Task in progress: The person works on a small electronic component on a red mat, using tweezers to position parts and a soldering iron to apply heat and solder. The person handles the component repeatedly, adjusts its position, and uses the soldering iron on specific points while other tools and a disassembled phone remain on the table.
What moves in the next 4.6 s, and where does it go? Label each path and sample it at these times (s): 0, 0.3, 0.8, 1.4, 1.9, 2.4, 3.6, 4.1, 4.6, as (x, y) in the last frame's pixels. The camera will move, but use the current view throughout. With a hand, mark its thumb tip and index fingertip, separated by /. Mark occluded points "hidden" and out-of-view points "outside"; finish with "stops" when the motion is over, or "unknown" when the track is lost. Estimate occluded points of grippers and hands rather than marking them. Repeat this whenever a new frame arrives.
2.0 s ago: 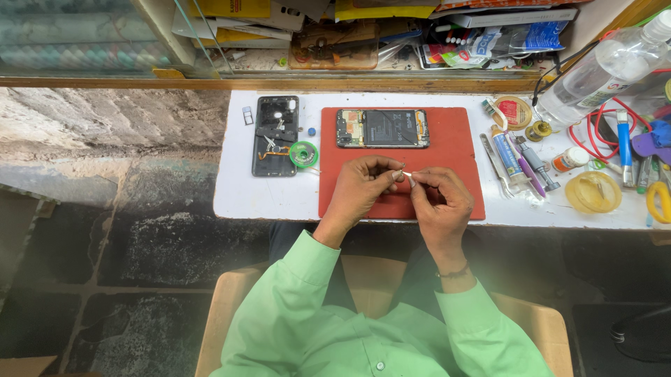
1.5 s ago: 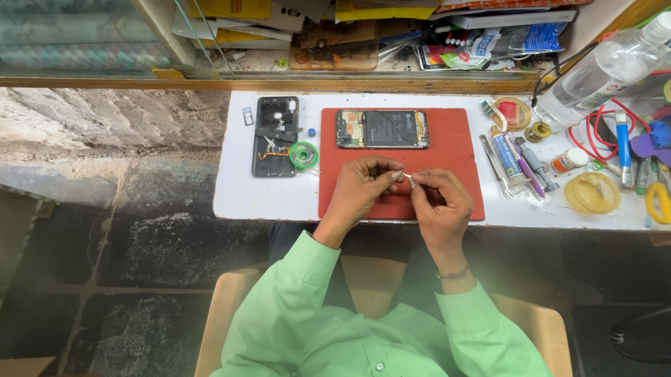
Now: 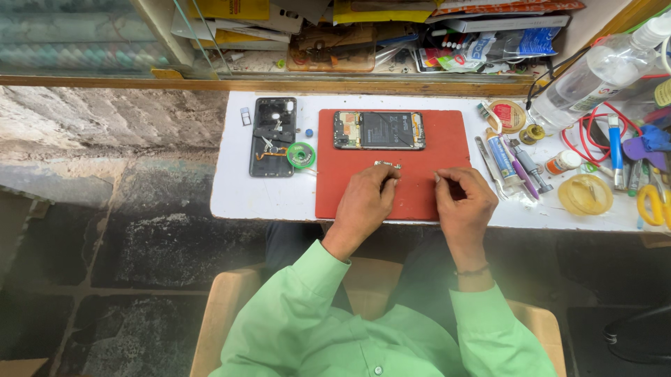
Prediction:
left hand: (394, 179)/(395, 176) (392, 182)/(391, 181) (389, 182)/(391, 181) (371, 155)/(369, 109) (371, 147)/(370, 112) (382, 176)/(382, 172) (378, 181)/(382, 175) stops
right hand: (441, 175)/(442, 171) (440, 173)/(443, 170) (445, 172)/(449, 170) (446, 174)/(449, 169) (432, 186)/(432, 181) stops

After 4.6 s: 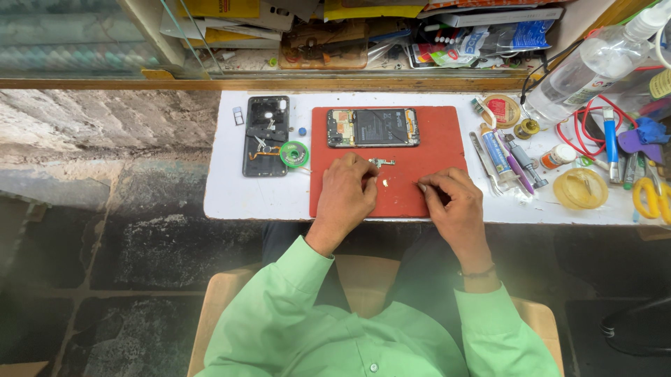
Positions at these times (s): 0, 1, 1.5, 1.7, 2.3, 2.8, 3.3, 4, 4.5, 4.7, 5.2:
small white tapered strip: hidden hidden hidden (407, 180) (402, 178) (402, 178) (401, 178) (401, 178) (404, 178) (433, 171) (434, 173)
left hand: (371, 181)/(374, 175) (385, 187)/(382, 186) (390, 176)/(389, 172) (389, 175)/(389, 171) (389, 175)/(389, 172) (389, 176)/(389, 172) (390, 177)/(389, 173) (390, 177)/(389, 173) (391, 176)/(390, 173) (388, 177)/(389, 171) (393, 184)/(395, 178)
right hand: (424, 185)/(423, 179) (427, 183)/(428, 175) (415, 180)/(418, 173) (410, 183)/(411, 176) (409, 185)/(410, 177) (408, 185)/(409, 178) (408, 184)/(408, 177) (408, 185)/(409, 178) (413, 184)/(413, 177) (436, 173)/(437, 167) (437, 178)/(439, 171)

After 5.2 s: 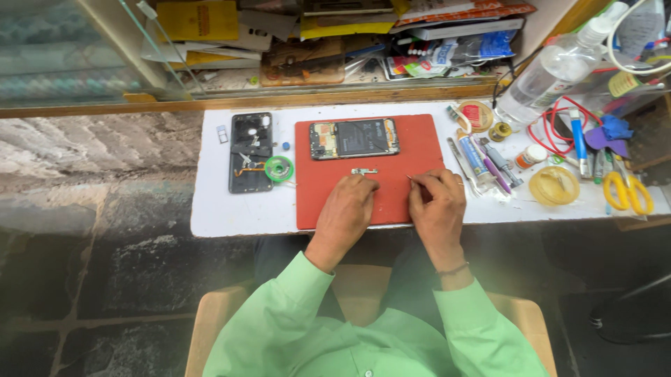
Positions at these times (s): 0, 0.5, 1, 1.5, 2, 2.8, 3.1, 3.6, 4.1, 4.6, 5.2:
curved metal tweezers: (461, 163) (461, 163) (461, 167) (464, 161) (375, 206) (354, 200) (343, 217) (332, 188) (347, 183) (355, 189) (359, 190)
left hand: (372, 192)/(374, 186) (368, 188)/(370, 184) (361, 181)/(365, 177) (358, 175)/(360, 170) (371, 193)/(368, 186) (341, 203)/(332, 208) (338, 225)/(342, 203) (333, 194)/(334, 179) (351, 178)/(353, 176) (358, 183)/(364, 182) (361, 188)/(366, 186)
right hand: (414, 184)/(415, 177) (448, 175)/(453, 171) (466, 177)/(473, 175) (469, 175)/(475, 170) (384, 211)/(385, 202) (418, 199)/(423, 188) (399, 195)/(403, 187) (369, 193)/(373, 187) (370, 195)/(373, 187) (378, 182)/(379, 172) (375, 182)/(377, 172)

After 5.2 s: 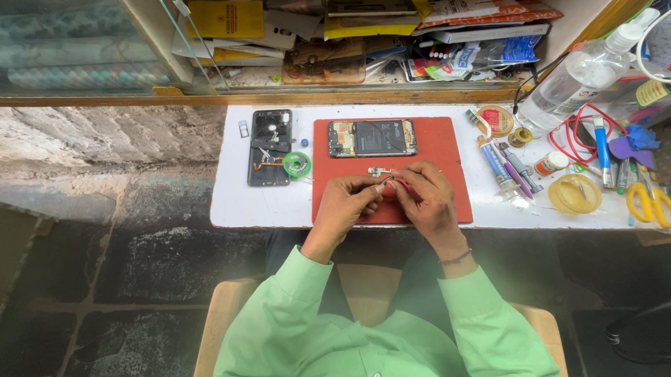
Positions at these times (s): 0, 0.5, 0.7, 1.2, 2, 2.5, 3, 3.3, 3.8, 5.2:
curved metal tweezers: (379, 188) (378, 188) (379, 188) (377, 183) (374, 182) (364, 181) (354, 189) (347, 185) (343, 181) (364, 180)
black soldering iron: hidden hidden hidden hidden hidden hidden outside outside outside (471, 222)
tiny pale electronic component: (391, 178) (391, 179) (391, 179) (387, 174) hidden hidden hidden hidden hidden (374, 171)
left hand: (379, 187)/(384, 185) (379, 187)/(384, 186) (379, 186)/(384, 187) (376, 182)/(380, 184) (376, 180)/(378, 182) (369, 183)/(371, 184) (355, 185)/(359, 185) (347, 188)/(350, 186) (343, 185)/(344, 182) (364, 179)/(368, 183)
right hand: (393, 182)/(396, 172) (394, 182)/(396, 172) (394, 182)/(396, 172) (432, 171)/(434, 158) (596, 240)/(609, 234) outside outside outside outside (463, 218)/(465, 208)

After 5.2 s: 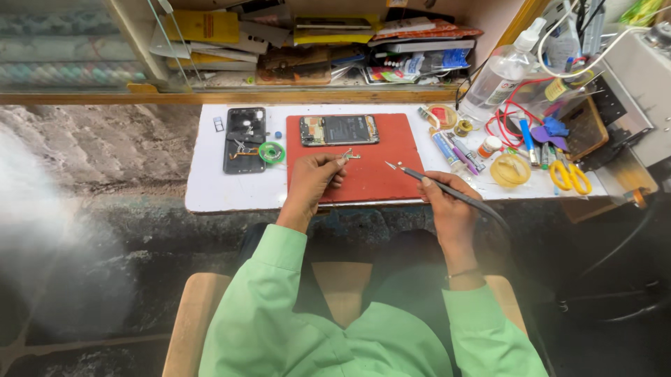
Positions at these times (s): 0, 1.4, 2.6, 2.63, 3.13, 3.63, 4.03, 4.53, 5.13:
curved metal tweezers: (342, 160) (342, 159) (341, 157) (341, 157) (343, 160) (329, 166) (291, 174) (281, 156) (286, 158)
black soldering iron: (432, 182) (439, 142) (435, 151) (436, 152) (455, 186) outside outside outside outside
left hand: (342, 159)/(345, 163) (340, 158)/(344, 161) (341, 156)/(344, 160) (340, 156)/(343, 160) (343, 160)/(346, 163) (330, 165)/(333, 165) (290, 171)/(293, 173) (290, 155)/(291, 156) (284, 155)/(285, 155)
right hand: (426, 181)/(427, 175) (427, 130)/(426, 137) (425, 141)/(424, 147) (426, 141)/(425, 147) (438, 180)/(441, 171) outside outside outside outside

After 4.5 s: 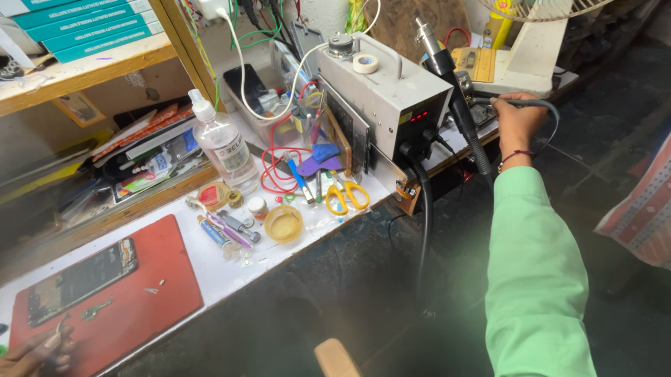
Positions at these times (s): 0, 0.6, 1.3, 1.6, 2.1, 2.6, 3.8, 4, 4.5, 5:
curved metal tweezers: (57, 333) (65, 331) (94, 284) (83, 298) (78, 310) (80, 314) (83, 303) (88, 301) (89, 325) (94, 329)
black soldering iron: (505, 102) (503, 95) (394, 191) (327, 250) outside (192, 239) (165, 277) (158, 285) (144, 291) (151, 297)
tiny pale electronic component: hidden hidden hidden hidden hidden (83, 300) (88, 287) (92, 286) (95, 290) (104, 290)
left hand: (66, 327)/(77, 322) (54, 334)/(67, 327) (90, 288)/(104, 283) (77, 301)/(91, 295) (73, 310)/(88, 308) (74, 317)/(88, 315) (80, 303)/(92, 301) (84, 302)/(94, 302) (84, 307)/(94, 306) (94, 305)/(103, 303)
right hand: (490, 97)/(496, 97) (477, 91)/(484, 86) (545, 237)/(544, 228) (362, 324)/(359, 308) outside (171, 240)/(178, 237) (156, 274)/(155, 267) (145, 287)/(147, 277) (126, 290)/(131, 284) (130, 293)/(141, 288)

